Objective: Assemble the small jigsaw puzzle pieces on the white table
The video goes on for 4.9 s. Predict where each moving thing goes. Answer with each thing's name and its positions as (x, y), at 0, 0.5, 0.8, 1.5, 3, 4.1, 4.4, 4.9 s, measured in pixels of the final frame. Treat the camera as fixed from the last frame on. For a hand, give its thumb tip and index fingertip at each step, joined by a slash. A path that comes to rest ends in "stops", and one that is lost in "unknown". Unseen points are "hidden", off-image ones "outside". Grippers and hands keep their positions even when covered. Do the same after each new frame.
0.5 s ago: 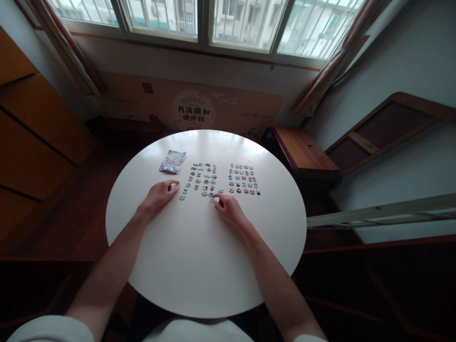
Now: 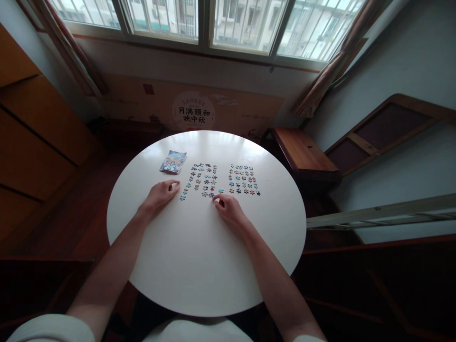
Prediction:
teal jigsaw piece: (185, 192) (185, 192) (186, 190) (185, 189) (212, 195) (224, 194) stops
left hand: (179, 188)/(179, 184) (185, 190)/(186, 189) (186, 192)/(187, 190) (187, 193)/(185, 190) (209, 197)/(208, 196) (216, 203)/(214, 203) stops
right hand: (217, 203)/(213, 201) (217, 202)/(212, 202) (217, 203)/(213, 202) (217, 203)/(213, 202) (214, 196)/(215, 196) (225, 193)/(223, 193) stops

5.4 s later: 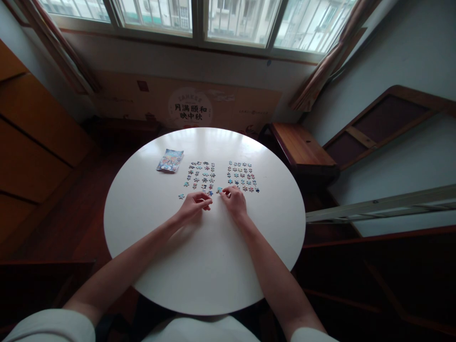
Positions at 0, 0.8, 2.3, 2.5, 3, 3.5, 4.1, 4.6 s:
teal jigsaw piece: (223, 192) (222, 192) (218, 193) (211, 195) (200, 193) (183, 188) stops
left hand: (214, 201)/(211, 201) (214, 201)/(212, 202) (186, 193)/(186, 188) (199, 198)/(199, 191) (198, 195)/(198, 193) (182, 190)/(182, 187) stops
right hand: (222, 192)/(222, 193) (223, 193)/(221, 195) (219, 193)/(216, 195) (213, 196)/(211, 198) (213, 196)/(210, 195) (222, 192)/(219, 191) stops

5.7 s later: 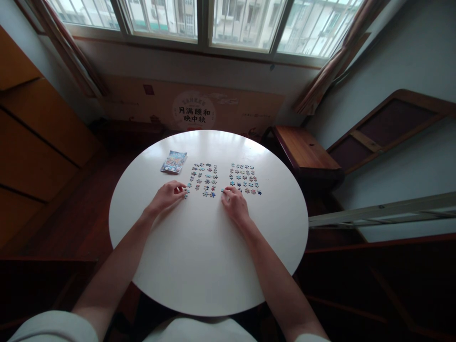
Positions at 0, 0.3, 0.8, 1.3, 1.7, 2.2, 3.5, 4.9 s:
right hand: (223, 196)/(221, 192) (223, 195)/(221, 191) (222, 197)/(222, 201) (218, 200)/(223, 208) (218, 200)/(223, 208) (219, 199)/(223, 207) (218, 200)/(223, 207) (257, 185)/(257, 183)

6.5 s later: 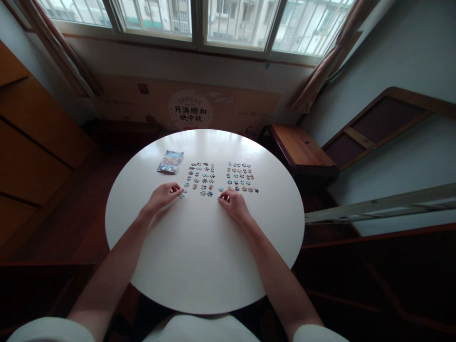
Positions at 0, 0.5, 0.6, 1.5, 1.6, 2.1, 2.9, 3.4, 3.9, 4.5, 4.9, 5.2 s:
left hand: (185, 190)/(181, 193) (185, 191)/(180, 194) (185, 189)/(181, 191) (219, 205)/(220, 202) (219, 205)/(220, 202) (219, 205)/(222, 202) (219, 206)/(218, 206) (219, 208)/(218, 208) (220, 209)/(220, 207) stops
right hand: (221, 199)/(220, 200) (222, 199)/(222, 200) (222, 199)/(223, 199) (223, 193)/(222, 193) (223, 193)/(222, 193) (223, 193)/(222, 193) (225, 193)/(222, 192) (225, 194)/(221, 193) (227, 192)/(224, 192) (225, 195)/(220, 195) (226, 194)/(222, 192) (235, 190)/(232, 189)

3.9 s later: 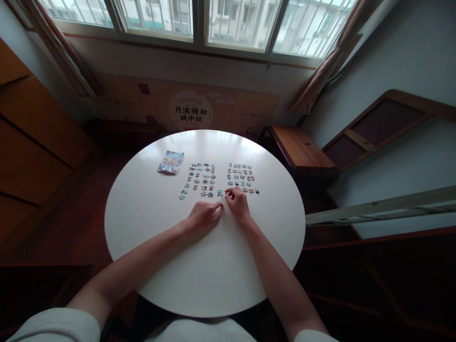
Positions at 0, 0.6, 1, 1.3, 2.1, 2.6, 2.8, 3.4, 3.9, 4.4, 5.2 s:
dark blue jigsaw piece: (210, 195) (210, 195) (210, 195) (210, 195) (211, 195) (218, 202) (219, 203) (219, 204) (218, 203) (219, 200) (220, 198)
left hand: (220, 210)/(221, 208) (220, 211)/(222, 211) (220, 210)/(223, 209) (220, 211)/(223, 209) (209, 198)/(213, 195) (215, 207)/(219, 208) (218, 207)/(221, 207) (217, 206)/(218, 207) (216, 205)/(218, 206) (216, 204)/(218, 201) (216, 205)/(220, 200)
right hand: (228, 193)/(224, 193) (225, 196)/(221, 196) (226, 195)/(222, 193) (236, 191)/(233, 191) (234, 193)/(231, 192) (234, 193)/(230, 192) (234, 193)/(231, 192) (220, 207)/(220, 206) (221, 205)/(219, 205) (222, 200)/(221, 199) (223, 198)/(221, 198)

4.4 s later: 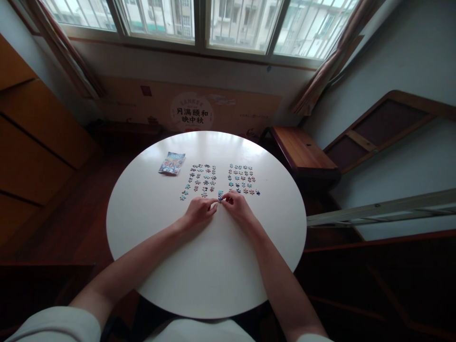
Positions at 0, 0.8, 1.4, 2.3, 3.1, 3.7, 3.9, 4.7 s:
right hand: (223, 201)/(221, 200) (224, 199)/(221, 199) (223, 200)/(220, 200) (224, 199)/(220, 197) (225, 198)/(220, 197) (225, 198)/(219, 196) (228, 196)/(222, 194) (236, 190)/(231, 187)

